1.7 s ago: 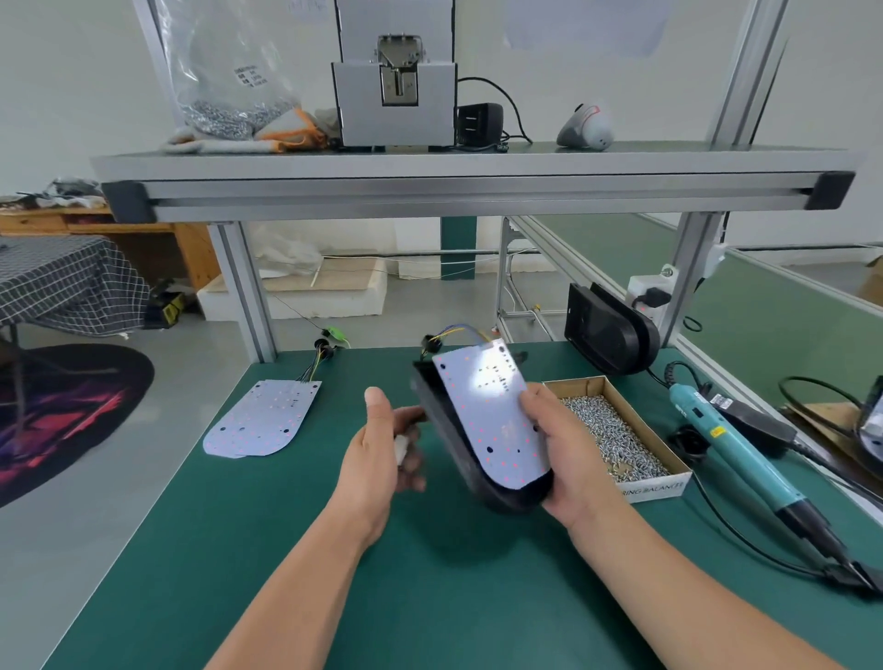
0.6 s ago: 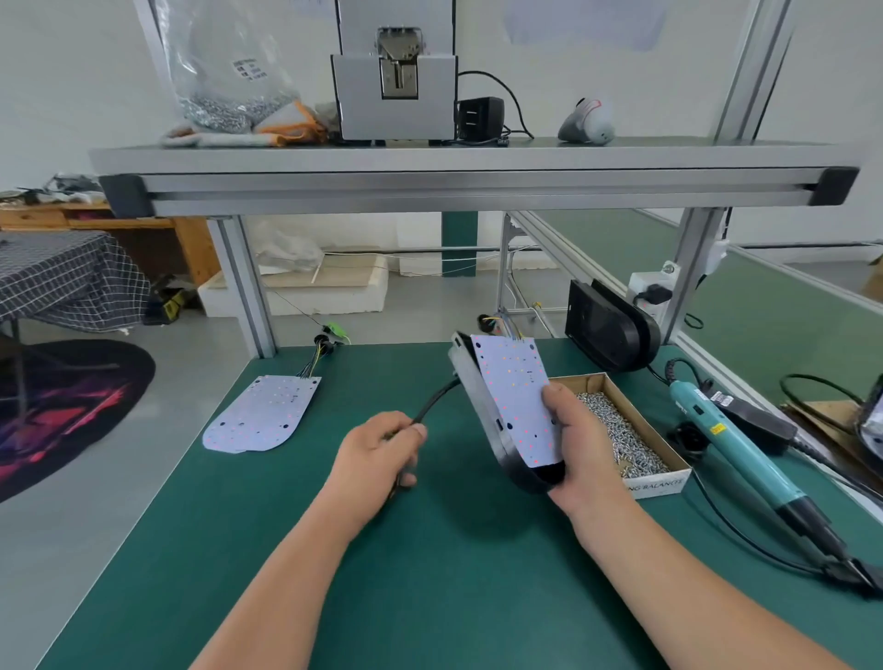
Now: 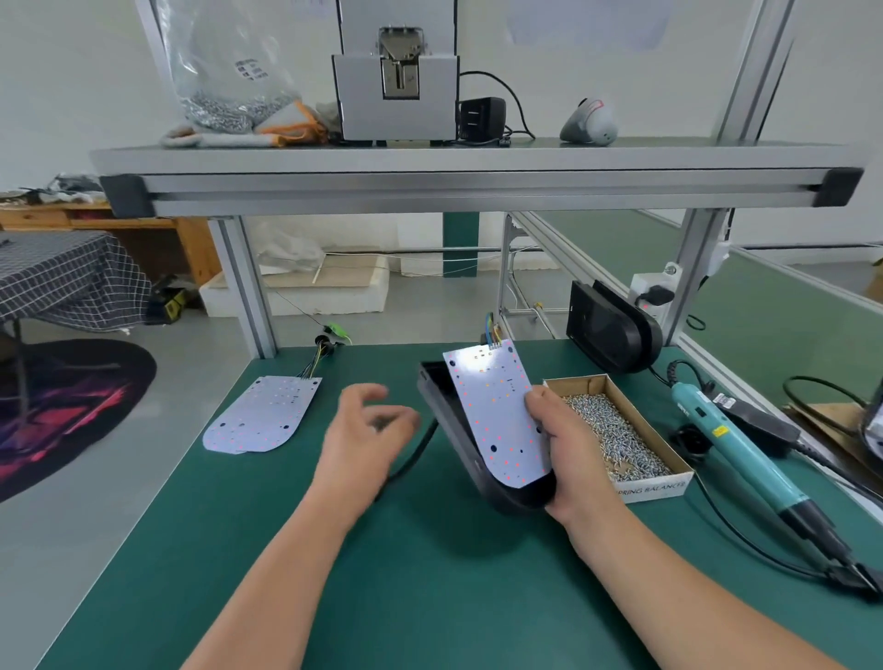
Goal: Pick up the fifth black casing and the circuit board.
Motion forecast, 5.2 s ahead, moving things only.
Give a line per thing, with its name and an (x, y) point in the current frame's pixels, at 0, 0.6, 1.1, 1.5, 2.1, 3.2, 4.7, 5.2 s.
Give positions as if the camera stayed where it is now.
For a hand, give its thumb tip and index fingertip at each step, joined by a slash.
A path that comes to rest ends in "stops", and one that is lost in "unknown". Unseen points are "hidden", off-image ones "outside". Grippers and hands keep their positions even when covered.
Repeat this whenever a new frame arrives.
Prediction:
black plastic casing: (480, 439) (480, 432) (459, 442) (456, 433) (425, 426) (406, 407) stops
white circuit board with cable: (499, 413) (503, 408) (494, 426) (510, 429) (495, 438) (479, 459) (463, 462) (463, 464)
left hand: (411, 412)/(394, 397) (434, 413)/(443, 438) (420, 430)/(432, 417) (422, 409)/(437, 402) (377, 413)/(392, 421) (362, 398)/(381, 395) (369, 400)/(380, 383) (380, 409)/(386, 390)
right hand: (522, 398)/(516, 406) (522, 395)/(516, 404) (512, 406)/(506, 413) (519, 406)/(509, 413) (526, 409)/(514, 416) (400, 368)/(399, 348) (384, 386)/(384, 373) (395, 399)/(402, 401)

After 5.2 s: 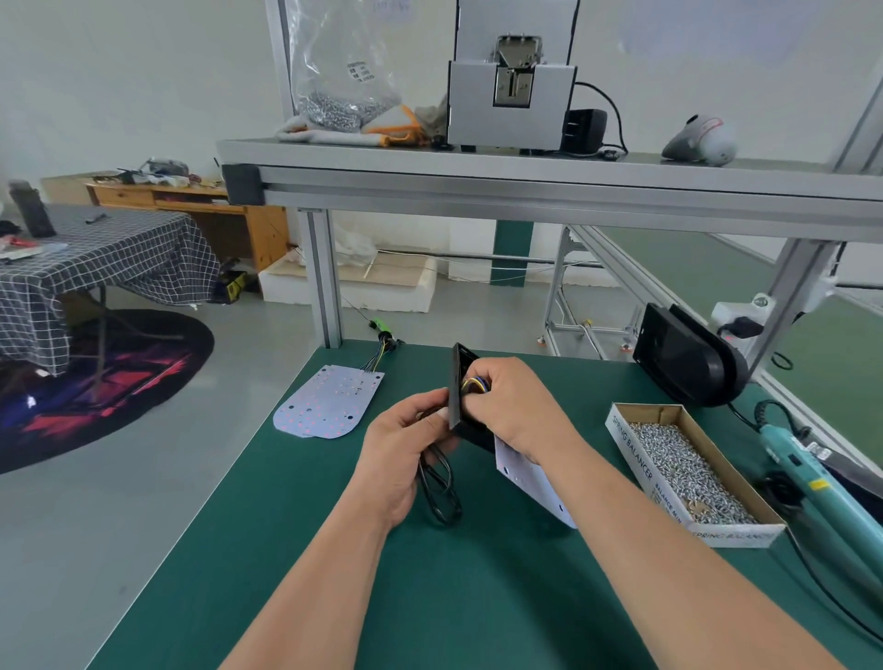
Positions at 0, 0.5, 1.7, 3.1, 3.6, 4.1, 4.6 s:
black plastic casing: (472, 419) (473, 420) (490, 437) (538, 425) (544, 422) (547, 451) (545, 457)
white circuit board with cable: (531, 479) (542, 481) (537, 476) (525, 486) (524, 494) (547, 464) (544, 457)
left hand: (450, 412)/(457, 394) (443, 405)/(450, 390) (460, 415)/(471, 403) (499, 427)/(494, 410) (508, 450)/(502, 424) (525, 457)/(527, 425) (520, 460)/(522, 431)
right hand: (466, 405)/(474, 407) (453, 393)/(458, 388) (508, 389)/(493, 403) (566, 409)/(559, 395) (530, 446)/(528, 409) (565, 423)/(564, 398) (555, 419)/(554, 395)

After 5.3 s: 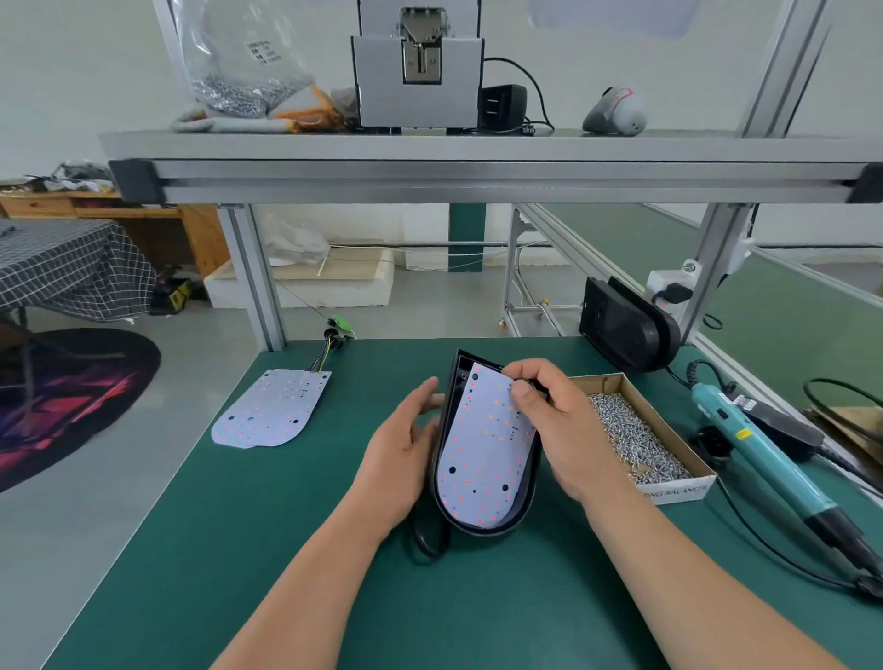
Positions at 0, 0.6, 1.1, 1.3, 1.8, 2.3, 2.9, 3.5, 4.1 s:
black plastic casing: (487, 445) (470, 470) (477, 469) (487, 455) (485, 456) (493, 447) (521, 439) (515, 464) (538, 444)
white circuit board with cable: (486, 445) (470, 471) (473, 472) (483, 458) (485, 459) (492, 449) (518, 441) (515, 469) (544, 452)
left hand: (431, 424)/(440, 388) (447, 422)/(463, 453) (431, 426)/(456, 408) (431, 399)/(454, 385) (459, 423)/(459, 419) (464, 413)/(461, 397) (413, 439)/(393, 442) (399, 393)/(406, 387) (454, 437)/(452, 435)
right hand: (514, 387)/(504, 377) (485, 402)/(474, 381) (485, 404)/(482, 369) (502, 399)/(500, 362) (500, 398)/(513, 366) (510, 407)/(504, 392) (526, 413)/(515, 410) (526, 422)/(518, 406) (539, 413)/(521, 405)

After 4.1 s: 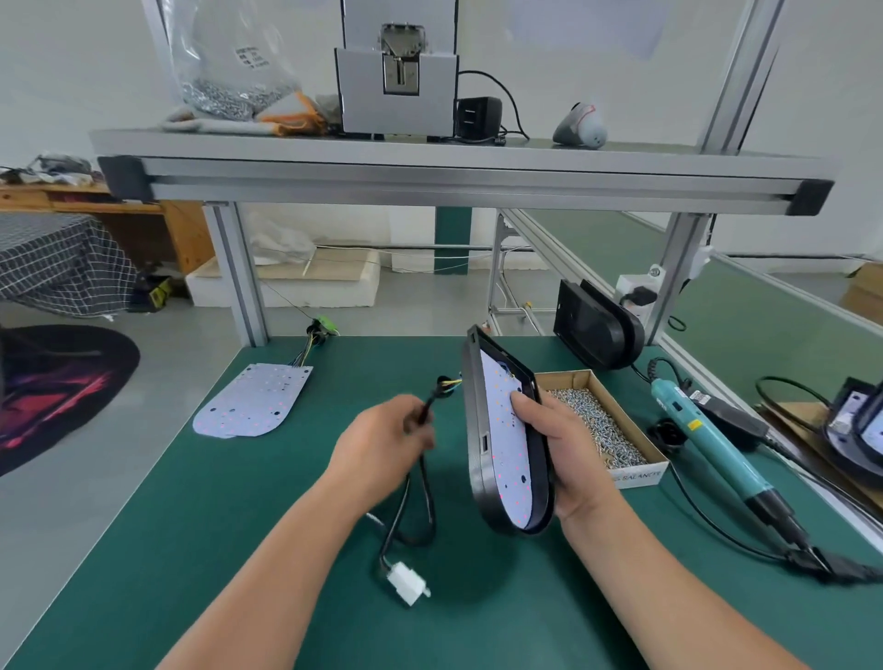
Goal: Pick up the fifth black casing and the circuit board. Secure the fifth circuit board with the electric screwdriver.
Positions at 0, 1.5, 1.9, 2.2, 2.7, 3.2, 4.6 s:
black plastic casing: (505, 431) (487, 500) stops
white circuit board with cable: (508, 437) (489, 501) (500, 502) stops
teal electric screwdriver: (717, 449) (717, 449) (712, 440) (718, 439) (731, 417) (729, 417) (720, 418)
left hand: (428, 426)/(427, 425) (447, 432)/(435, 394) (398, 380)/(383, 364) (492, 414)/(484, 426) (600, 452)/(597, 461) (596, 439)/(608, 449) (512, 383)/(513, 382)
right hand: (506, 403)/(491, 395) (503, 425)/(512, 395) (701, 446)/(727, 436) (703, 461)/(728, 463) (712, 411)/(692, 414) (708, 411)/(686, 409) (674, 403)/(674, 408)

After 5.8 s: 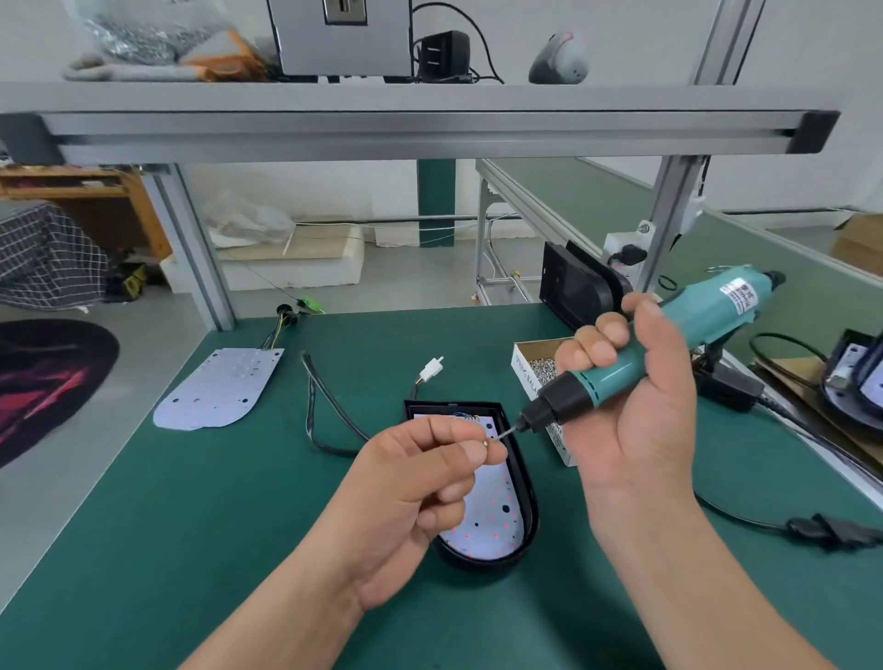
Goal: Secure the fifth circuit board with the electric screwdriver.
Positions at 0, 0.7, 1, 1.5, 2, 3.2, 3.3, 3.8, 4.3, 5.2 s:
white circuit board with cable: (483, 492) (483, 492) (483, 492) (483, 492) (466, 487) (464, 488) (464, 492) (481, 493) stops
teal electric screwdriver: (646, 348) (618, 360) (606, 371) (609, 374) (579, 381) (558, 375) (554, 378) (614, 373) (631, 367) (630, 365)
small silver screw: (490, 441) (482, 442) (487, 448) (492, 476) (484, 509) (477, 525) (474, 523) hidden hidden hidden
left hand: (484, 462)/(485, 448) (469, 450)/(473, 441) (473, 457)/(476, 446) (407, 406)/(406, 404) (438, 468)/(420, 424) (439, 465)/(423, 436) (441, 468)/(423, 437) (392, 418)/(413, 401) (446, 430)/(467, 438) (475, 470)/(488, 461)
right hand: (625, 305)/(627, 312) (607, 315)/(588, 325) (602, 327)/(582, 339) (576, 342)/(579, 349) (533, 370)/(539, 360) (494, 396)/(483, 376) (493, 396)/(484, 380) (581, 339)/(577, 345) (612, 326)/(606, 334) (618, 320)/(602, 328)

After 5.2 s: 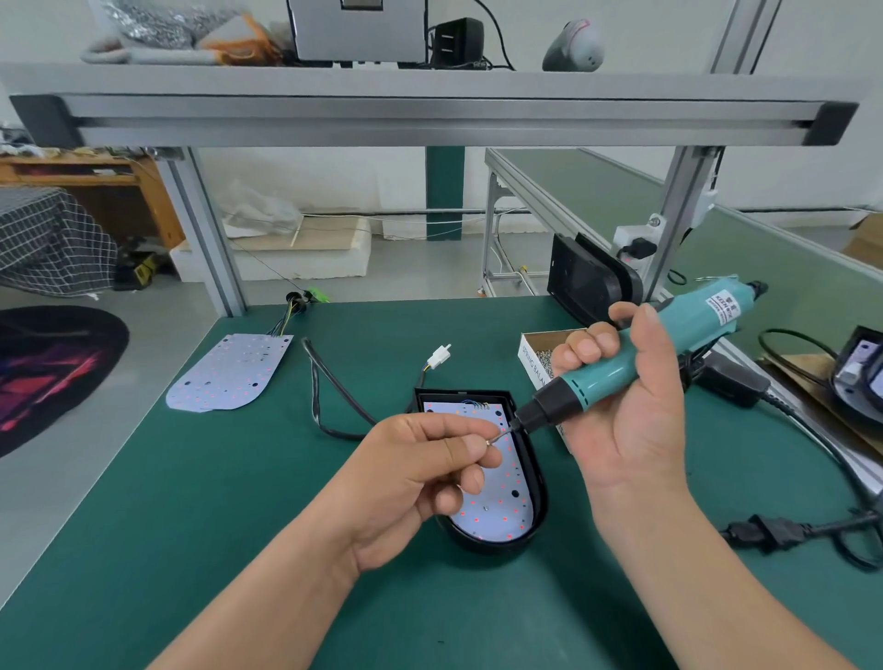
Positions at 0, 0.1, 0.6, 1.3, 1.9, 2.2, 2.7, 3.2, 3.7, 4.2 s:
teal electric screwdriver: (639, 354) (639, 353) (639, 349) (625, 356) (651, 346) (642, 348) (631, 346) (633, 343) (616, 339) (612, 338)
small silver screw: (493, 441) (493, 440) (494, 439) (489, 431) (501, 416) (510, 417) (515, 432) (516, 434) stops
left hand: (482, 454)/(494, 446) (485, 455)/(495, 447) (482, 451)/(493, 443) (482, 444)/(485, 422) (444, 416)/(421, 405) (441, 457)/(443, 434) (445, 463)/(442, 429) stops
right hand: (627, 308)/(612, 316) (626, 307)/(612, 316) (620, 306)/(609, 312) (635, 314)/(600, 319) (646, 305)/(625, 318) (619, 311)/(616, 330) (592, 318)/(601, 330) (593, 319)/(601, 329) (567, 325)/(575, 333) (560, 330)/(569, 331)

